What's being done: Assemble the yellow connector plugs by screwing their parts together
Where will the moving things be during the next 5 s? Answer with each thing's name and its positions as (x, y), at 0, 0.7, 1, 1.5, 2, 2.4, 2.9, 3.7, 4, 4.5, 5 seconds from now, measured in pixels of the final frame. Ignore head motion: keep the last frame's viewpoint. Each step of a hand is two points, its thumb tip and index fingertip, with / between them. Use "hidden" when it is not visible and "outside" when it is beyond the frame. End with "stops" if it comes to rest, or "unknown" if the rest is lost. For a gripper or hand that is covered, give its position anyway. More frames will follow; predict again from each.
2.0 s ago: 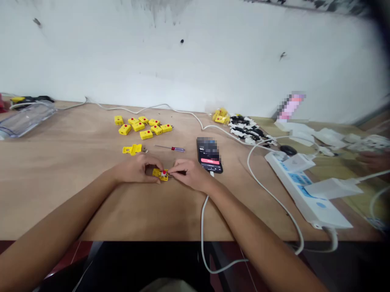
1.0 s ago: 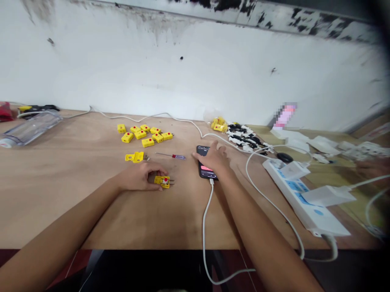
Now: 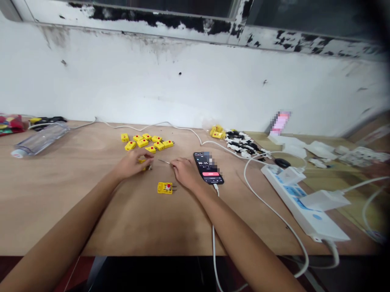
plain yellow plug cover: (143, 161) (142, 169) (141, 168) (139, 165) stops
left hand: (152, 159)/(152, 159) (148, 170)/(152, 169) (149, 169)/(151, 171) (145, 166)/(148, 167) (149, 168)/(149, 170) (159, 175)/(157, 176) (160, 179)/(158, 178) (160, 180)/(161, 181) (162, 183)/(165, 185) stops
right hand: (175, 167)/(170, 168) (178, 166)/(174, 166) (178, 166)/(173, 166) (176, 166)/(170, 165) (174, 166)/(169, 166) (177, 184)/(173, 187) (175, 188)/(170, 188) (172, 186)/(169, 187) stops

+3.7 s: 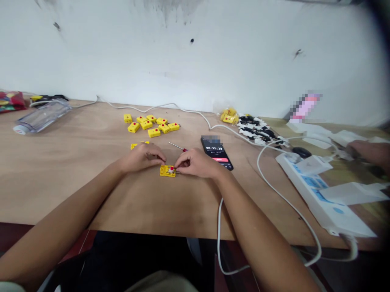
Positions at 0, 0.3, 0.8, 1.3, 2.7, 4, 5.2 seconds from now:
left hand: (165, 162)/(166, 163) (166, 165)/(170, 168) (169, 167)/(171, 170) (168, 165)/(171, 169) (150, 149)/(153, 149) (146, 147)/(153, 146) (159, 171)/(163, 172)
right hand: (177, 170)/(174, 171) (177, 170)/(173, 171) (176, 169)/(172, 170) (177, 169)/(172, 170) (181, 152)/(177, 153) (181, 153)/(176, 154) (180, 166)/(180, 170)

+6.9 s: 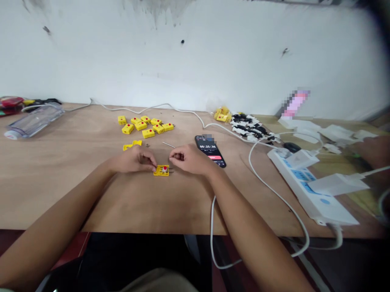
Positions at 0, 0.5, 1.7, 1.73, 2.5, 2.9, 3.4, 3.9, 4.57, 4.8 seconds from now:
left hand: (157, 169)/(156, 169) (159, 171)/(160, 172) (156, 172)/(160, 174) (155, 172)/(160, 174) (159, 172)/(163, 173) (161, 169)/(162, 174) stops
right hand: (173, 159)/(172, 164) (170, 169)/(166, 166) (168, 175)/(166, 170) (168, 175)/(166, 170) (169, 175)/(168, 171) (168, 175)/(166, 169) stops

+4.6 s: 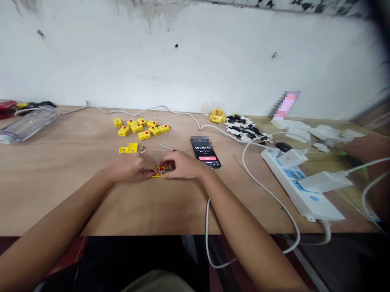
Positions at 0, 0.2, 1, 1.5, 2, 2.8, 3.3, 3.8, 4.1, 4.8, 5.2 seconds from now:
small screwdriver with red and blue handle: (171, 149) (171, 149) (171, 149) (171, 149) (173, 150) (173, 150) (169, 144) (166, 142) (162, 145) stops
left hand: (156, 172)/(157, 178) (156, 172)/(157, 178) (149, 173)/(157, 178) (134, 151)/(140, 151) (132, 153)/(139, 141) (135, 154)/(140, 141) (144, 154)/(146, 153) (141, 149)/(143, 148) (142, 151)/(144, 151) (142, 149)/(144, 148) (141, 149)/(144, 147)
right hand: (164, 177)/(161, 170) (164, 177)/(161, 170) (163, 178)/(161, 171) (163, 177)/(160, 169) (177, 151)/(174, 150) (174, 154)/(171, 153) (172, 147)/(168, 145) (170, 146)/(165, 143) (166, 148)/(160, 146) stops

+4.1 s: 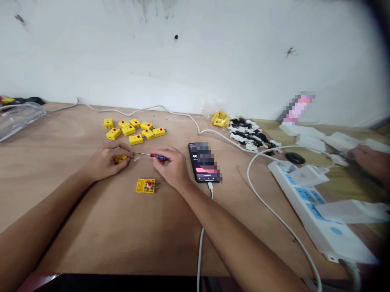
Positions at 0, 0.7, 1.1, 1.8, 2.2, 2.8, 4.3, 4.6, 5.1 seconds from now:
left hand: (130, 159)/(134, 158) (130, 157)/(133, 155) (129, 157)/(133, 154) (132, 158)/(135, 155) (133, 157)/(135, 153) (133, 155)/(134, 156) (133, 156)/(136, 151) (135, 157)/(136, 159) (138, 159)/(138, 158)

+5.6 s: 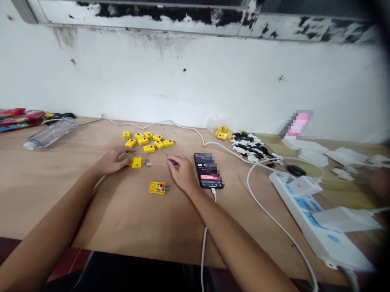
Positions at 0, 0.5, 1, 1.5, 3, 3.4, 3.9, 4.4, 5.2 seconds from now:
small screwdriver with red and blue handle: (171, 161) (172, 164) (170, 165) (170, 165) (170, 165) (172, 165) (168, 169) (169, 150) (162, 158)
yellow plug cover with holes: (129, 161) (124, 160) (154, 167) (159, 169) (161, 187) stops
left hand: (132, 159)/(135, 153) (126, 162)/(131, 156) (153, 169)/(159, 164) (155, 171)/(160, 166) (154, 190)/(158, 184) (155, 191)/(161, 183) (158, 191)/(163, 186) (135, 154)/(137, 153) (142, 162)/(146, 160)
right hand: (171, 162)/(166, 160) (169, 169)/(167, 166) (159, 175)/(154, 159) (163, 175)/(157, 166) (160, 194)/(159, 187) (174, 170)/(171, 165) (173, 170)/(165, 169) (170, 152)/(169, 148) (163, 156)/(164, 158)

